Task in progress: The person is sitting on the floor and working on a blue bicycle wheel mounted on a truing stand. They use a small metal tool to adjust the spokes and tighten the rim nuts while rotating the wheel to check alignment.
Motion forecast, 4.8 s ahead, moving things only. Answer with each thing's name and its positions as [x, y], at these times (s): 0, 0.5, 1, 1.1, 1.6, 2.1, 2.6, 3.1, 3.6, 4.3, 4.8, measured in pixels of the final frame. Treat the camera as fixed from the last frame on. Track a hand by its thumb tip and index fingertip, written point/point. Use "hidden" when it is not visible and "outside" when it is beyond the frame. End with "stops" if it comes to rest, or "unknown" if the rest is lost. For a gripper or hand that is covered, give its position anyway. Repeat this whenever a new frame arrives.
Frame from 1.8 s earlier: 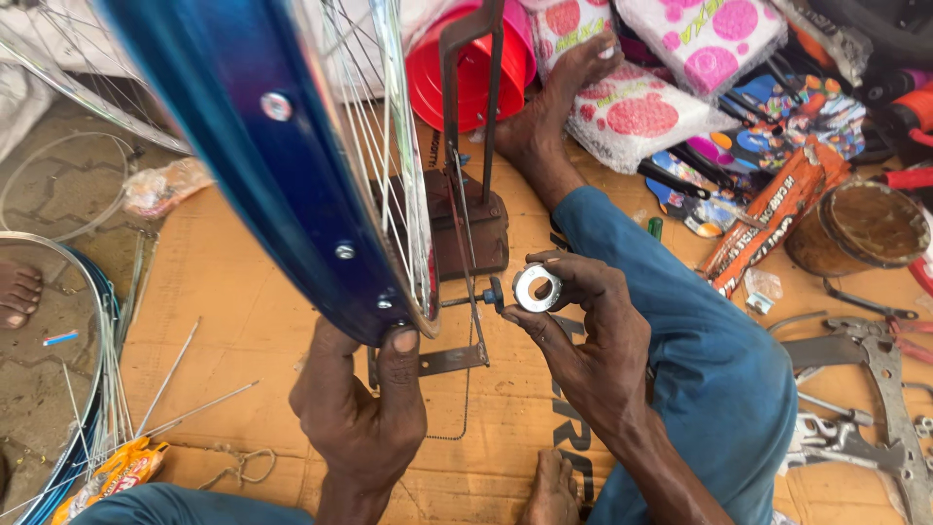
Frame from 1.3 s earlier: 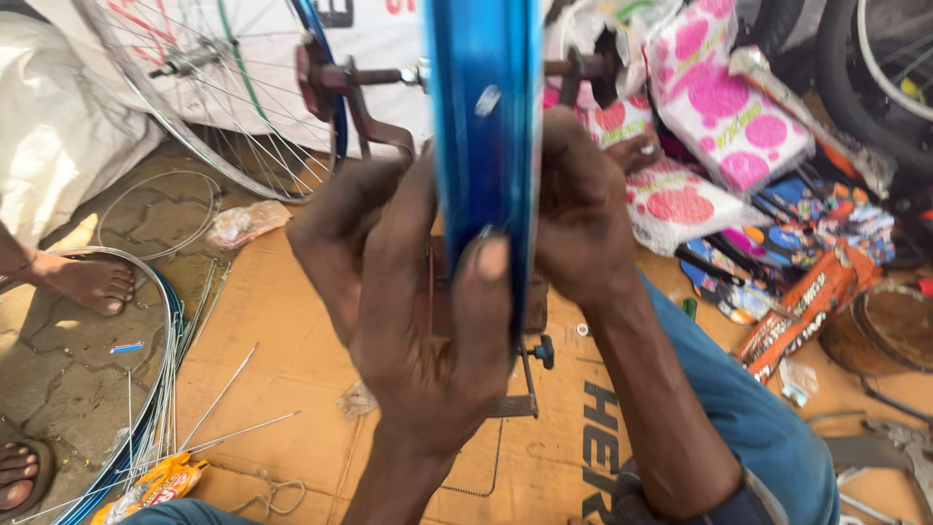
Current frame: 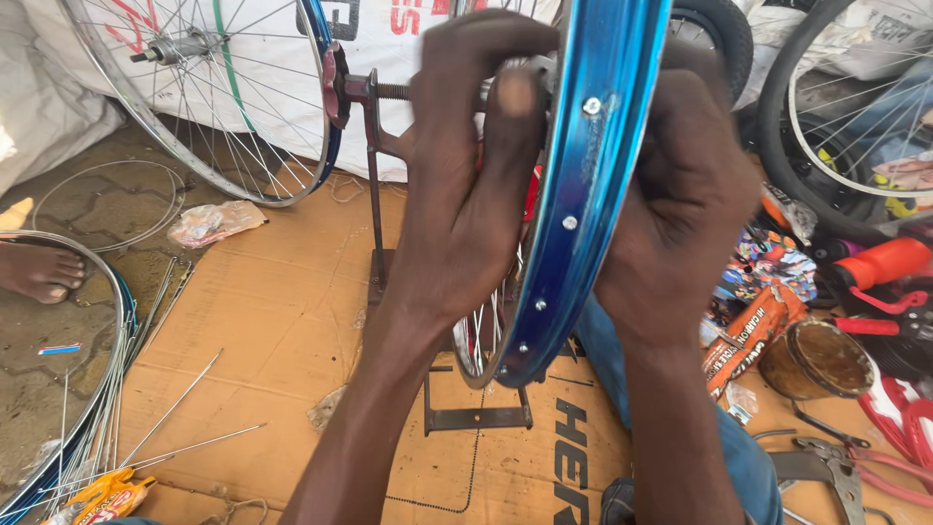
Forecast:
blue-rimmed bicycle wheel: [576, 182] [575, 157] [585, 159] [588, 164] [582, 198] [577, 190] [565, 175] [569, 171] [567, 189] [561, 236] [542, 239]
round silver spoke wrench: [534, 76] hidden hidden hidden [551, 137] [539, 154] [530, 166] [534, 158] [539, 149] [565, 421] [553, 412]
left hand: [493, 102]/[525, 88] [546, 316]/[521, 244] [569, 226]/[537, 126] [568, 210]/[540, 109] [500, 137]/[575, 115] [502, 256]/[503, 216] [565, 286]/[518, 208] [570, 277]/[521, 190] [568, 284]/[530, 192] [413, 347]/[431, 318] [410, 343]/[431, 325]
right hand: [573, 125]/[584, 103] [576, 223]/[612, 180] [600, 148]/[556, 104] [605, 155]/[567, 91] [568, 163]/[592, 116] [559, 175]/[600, 157] [548, 201]/[545, 172] [570, 170]/[550, 135] [584, 162]/[585, 150] [548, 444]/[565, 433] [528, 436]/[547, 432]

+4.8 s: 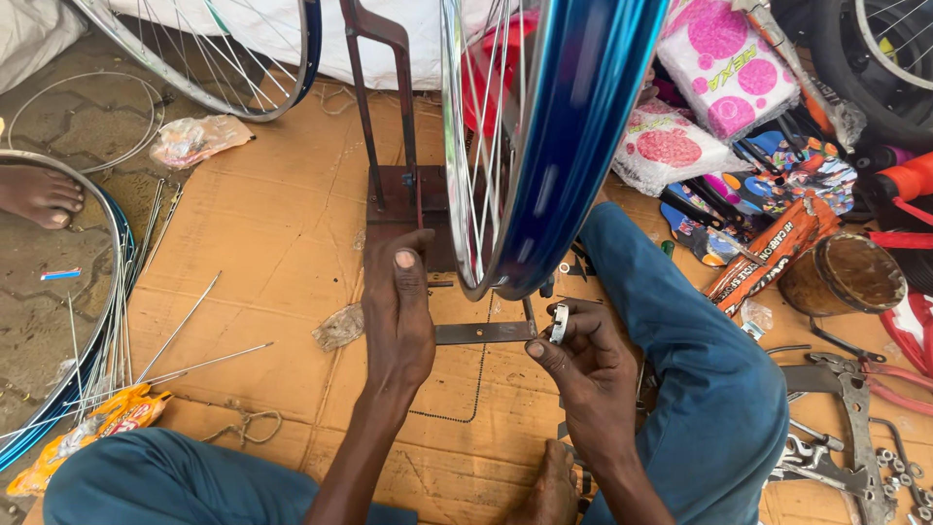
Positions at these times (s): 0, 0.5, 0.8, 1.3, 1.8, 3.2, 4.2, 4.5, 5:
blue-rimmed bicycle wheel: [551, 131] [565, 137] [564, 139] [555, 146] [518, 147] [502, 148] [489, 145] [488, 146] [466, 147]
left hand: [402, 253]/[427, 236] [407, 252]/[437, 243] [408, 254]/[437, 245] [502, 321]/[473, 273] [515, 296]/[486, 275] [497, 298]/[479, 276] [509, 303]/[485, 280] [505, 296]/[491, 277] [493, 307]/[481, 293]

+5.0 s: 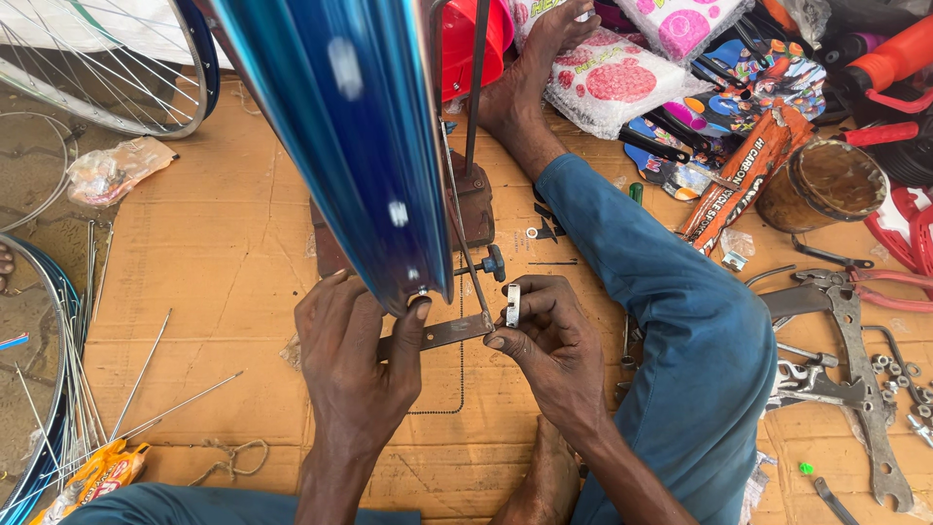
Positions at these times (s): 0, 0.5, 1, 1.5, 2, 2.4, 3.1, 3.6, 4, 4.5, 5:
blue-rimmed bicycle wheel: [357, 139] [318, 140] [297, 130] [294, 124] [326, 111] outside outside outside outside outside outside
round silver spoke wrench: [513, 305] [512, 308] [539, 280] [532, 263] [448, 223] [316, 40] outside outside outside outside outside
left hand: [426, 308]/[410, 297] [416, 306]/[409, 299] [422, 295]/[432, 281] [420, 300]/[433, 284] [414, 312]/[397, 282] [402, 285]/[321, 216] [388, 240]/[261, 123] [382, 246]/[248, 126] [377, 249]/[202, 104] [387, 252]/[285, 144] [379, 255]/[281, 146]
right hand: [489, 340]/[506, 321] [494, 340]/[509, 318] [530, 299]/[526, 285] [518, 293]/[544, 251] [448, 268]/[451, 201] [377, 89]/[350, 12] outside outside outside outside outside

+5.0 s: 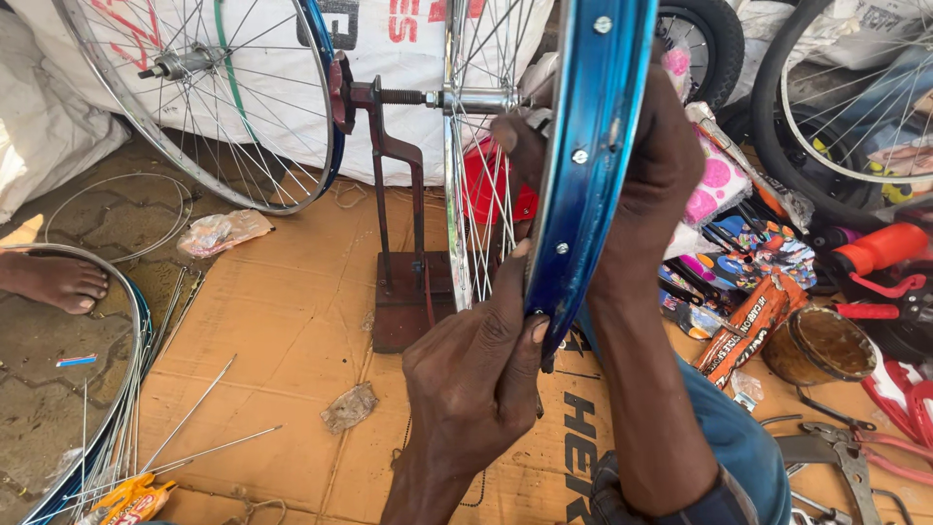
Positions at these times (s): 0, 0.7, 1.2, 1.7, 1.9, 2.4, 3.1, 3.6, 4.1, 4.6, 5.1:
blue-rimmed bicycle wheel: [569, 168] [554, 191] [521, 230] [472, 232] [471, 232] [486, 233] [480, 234] [482, 236] [480, 237] [479, 237] [469, 238]
round silver spoke wrench: [538, 121] [577, 292] [590, 351] [563, 384] stops
left hand: [535, 315]/[512, 243] [530, 324]/[518, 265] [467, 337]/[458, 300] [440, 327]/[450, 311] [442, 327]/[450, 311] [505, 374]/[483, 331] [515, 368]/[493, 346] [514, 366]/[493, 346] [512, 369]/[491, 351] [512, 369]/[491, 350] [504, 367]/[495, 364]
right hand: [504, 140]/[564, 115] [557, 169]/[594, 175] [579, 365]/[595, 359] [548, 412]/[563, 396] stops

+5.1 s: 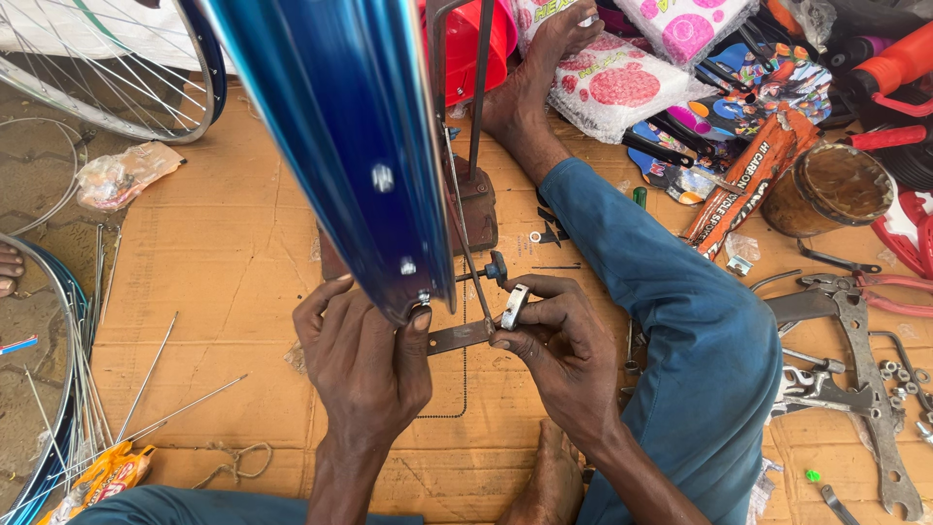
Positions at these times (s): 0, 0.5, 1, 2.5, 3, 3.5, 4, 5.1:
blue-rimmed bicycle wheel: [350, 146] [337, 142] [336, 139] [394, 84] outside hidden outside outside
round silver spoke wrench: [515, 306] [513, 304] [512, 304] [492, 208] outside outside outside outside
left hand: [426, 306]/[418, 303] [424, 307]/[399, 293] [423, 309]/[418, 291] [423, 297]/[400, 269] unknown
right hand: [497, 341]/[512, 322] [498, 337]/[513, 319] [498, 338]/[513, 321] [479, 247]/[497, 168] outside outside outside [463, 17]/outside

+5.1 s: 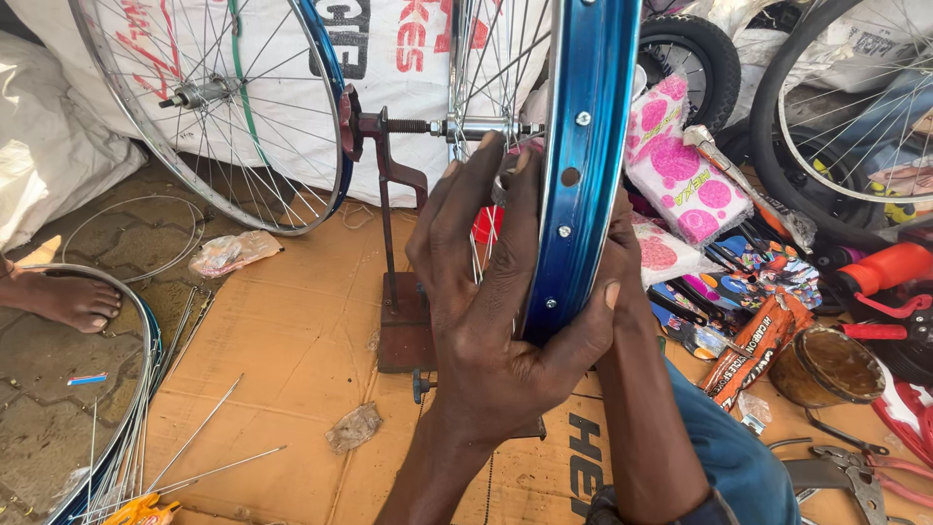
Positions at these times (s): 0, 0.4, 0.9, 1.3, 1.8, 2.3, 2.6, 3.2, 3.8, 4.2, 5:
blue-rimmed bicycle wheel: [561, 175] [563, 172] [559, 187] [553, 198] [527, 251] [500, 257] [494, 257] [491, 258] [493, 257] [566, 272] [535, 264]
round silver spoke wrench: [504, 181] hidden hidden hidden [589, 385] [568, 404] stops
left hand: [611, 290]/[528, 170] [606, 286]/[526, 170] [600, 288]/[525, 182] [598, 286]/[526, 186] [462, 352]/[488, 334] [498, 385]/[470, 350] [522, 382]/[492, 364] [518, 383]/[493, 370] [522, 380]/[496, 366] [480, 302]/[493, 256] [404, 325]/[429, 325]
right hand: [578, 207]/[564, 191] [553, 195]/[549, 155] [568, 174]/[587, 185] [557, 194]/[576, 183] [560, 408]/[583, 396] [546, 431]/[567, 417] [546, 428]/[567, 416] stops

